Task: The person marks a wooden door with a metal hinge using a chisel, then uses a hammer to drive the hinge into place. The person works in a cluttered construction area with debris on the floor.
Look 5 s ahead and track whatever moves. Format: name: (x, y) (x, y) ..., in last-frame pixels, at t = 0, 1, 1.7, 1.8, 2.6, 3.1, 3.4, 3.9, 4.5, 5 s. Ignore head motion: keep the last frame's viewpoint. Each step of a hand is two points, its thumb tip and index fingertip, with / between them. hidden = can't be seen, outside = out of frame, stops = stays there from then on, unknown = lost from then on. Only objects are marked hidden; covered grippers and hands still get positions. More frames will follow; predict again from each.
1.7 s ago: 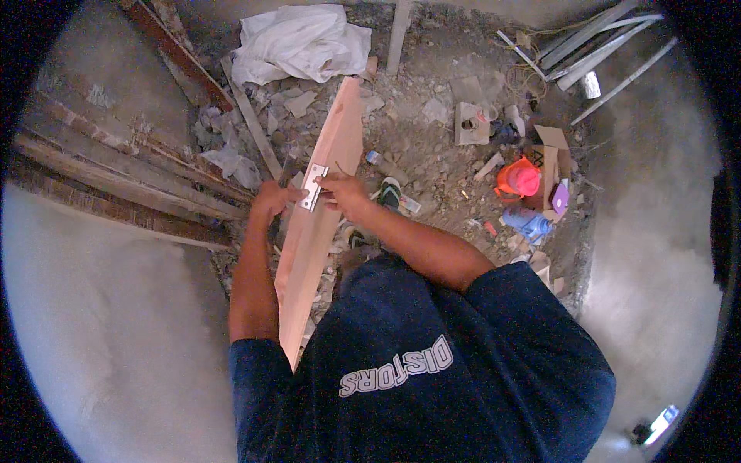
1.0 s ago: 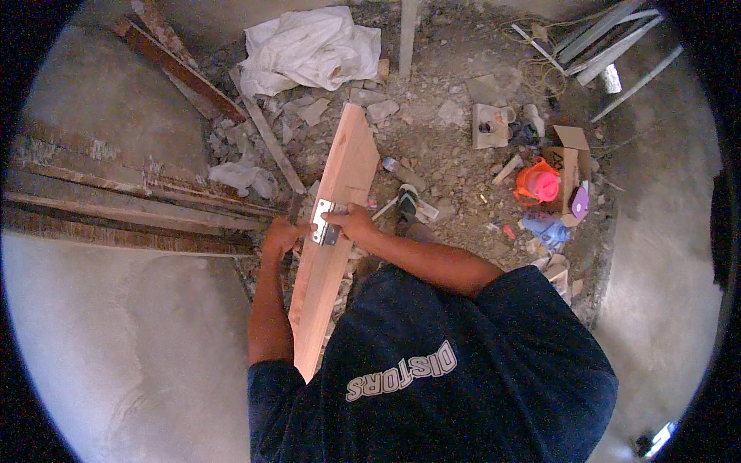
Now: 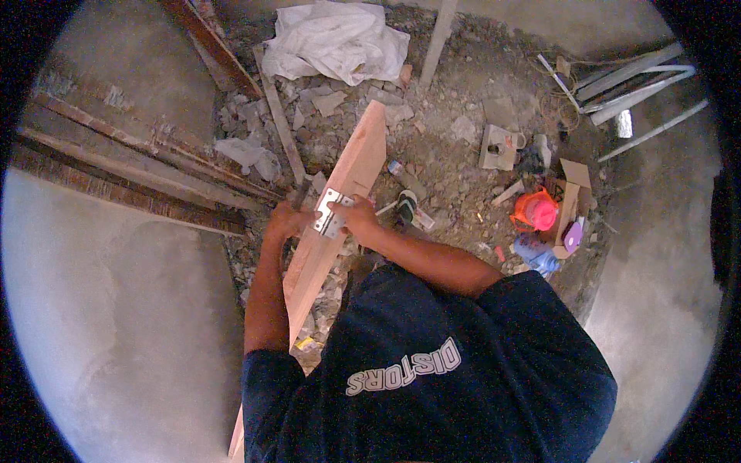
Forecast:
silver metal hinge: (332, 214) (315, 254) (318, 371) (328, 373) (332, 437) (346, 454) (341, 460) (329, 462) (311, 443) (287, 436)
chisel with black wrapped handle: (296, 200) (270, 279) (326, 364) (335, 365) (340, 436) (359, 445) (357, 453) (353, 456) (378, 424) (344, 461)
left hand: (323, 213)/(306, 213) (275, 275)/(279, 274) (326, 358)/(316, 349) (335, 360)/(329, 355) (331, 434)/(336, 427) (348, 445)/(353, 443) (345, 451)/(350, 449) (342, 456)/(345, 452) (370, 422)/(379, 420) (340, 458)/(345, 459)
right hand: (328, 203)/(338, 201) (337, 227)/(334, 210) (319, 336)/(315, 332) (326, 342)/(324, 338) (323, 417)/(321, 411) (340, 443)/(339, 438) (336, 447)/(339, 444) (325, 451)/(328, 449) (303, 430)/(304, 428) (286, 425)/(285, 423)

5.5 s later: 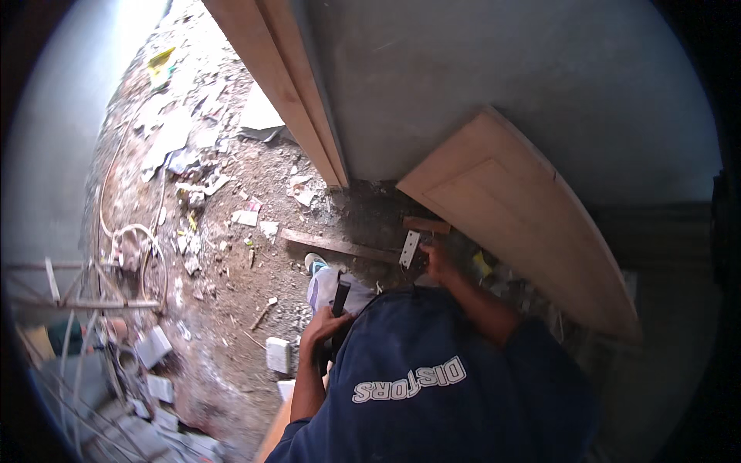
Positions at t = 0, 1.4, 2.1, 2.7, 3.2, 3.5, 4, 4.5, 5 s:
silver metal hinge: (413, 251) (388, 251) (383, 239) stops
chisel with black wrapped handle: (335, 317) (329, 221) (325, 222) (316, 210) (319, 211) (322, 205) (329, 217) (324, 216) (329, 208)
wooden-handled hammer: (388, 340) (388, 340) (386, 338) (384, 337) (387, 336) (385, 336) (412, 290) (406, 275) (408, 276)
left hand: (352, 321)/(346, 323) (347, 205)/(346, 212) (334, 205)/(339, 210) (332, 193)/(335, 196) (337, 190)/(341, 195) (342, 188)/(345, 193) (347, 198)/(347, 203) (330, 193)/(335, 199) (329, 186)/(337, 188)
right hand: (419, 246)/(418, 238) (393, 247)/(396, 246) (399, 312)/(407, 311) (367, 343)/(372, 348) (374, 340)/(379, 345) (374, 341)/(382, 346) (408, 295)/(412, 294) (416, 283)/(415, 277) (408, 286)/(415, 283)

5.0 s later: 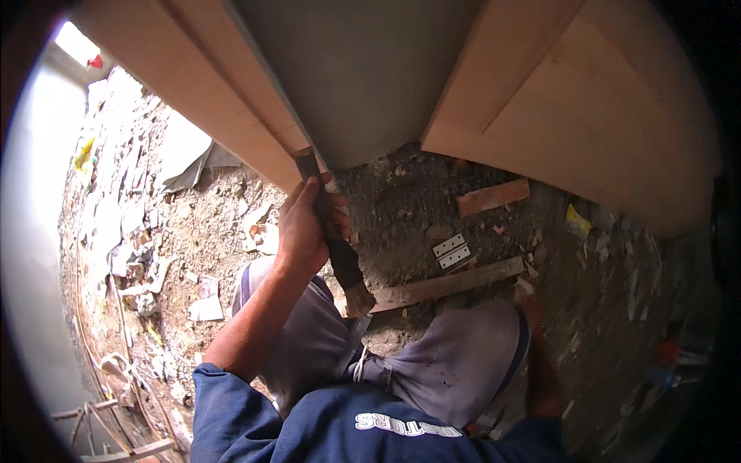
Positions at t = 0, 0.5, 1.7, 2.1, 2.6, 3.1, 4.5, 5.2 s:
chisel with black wrapped handle: (332, 234) (328, 223) (324, 210) (323, 210) (322, 209) (322, 211) (293, 210) (279, 211)
wooden-handled hammer: (526, 292) (481, 249) (359, 272) (357, 273) (358, 279) (356, 277) (339, 276) (355, 303)
left hand: (310, 180)/(330, 181) (307, 163)/(325, 163) (302, 155)/(320, 154) (302, 155)/(320, 156) (302, 154)/(319, 157) (302, 156)/(319, 158) (281, 155)/(299, 155) (262, 157)/(282, 154)
right hand: (516, 303)/(521, 293) (465, 247)/(461, 228) (351, 291)/(346, 256) (352, 291)/(345, 256) (353, 290)/(357, 265) (352, 293)/(357, 268) (332, 300)/(337, 273) (363, 309)/(349, 296)

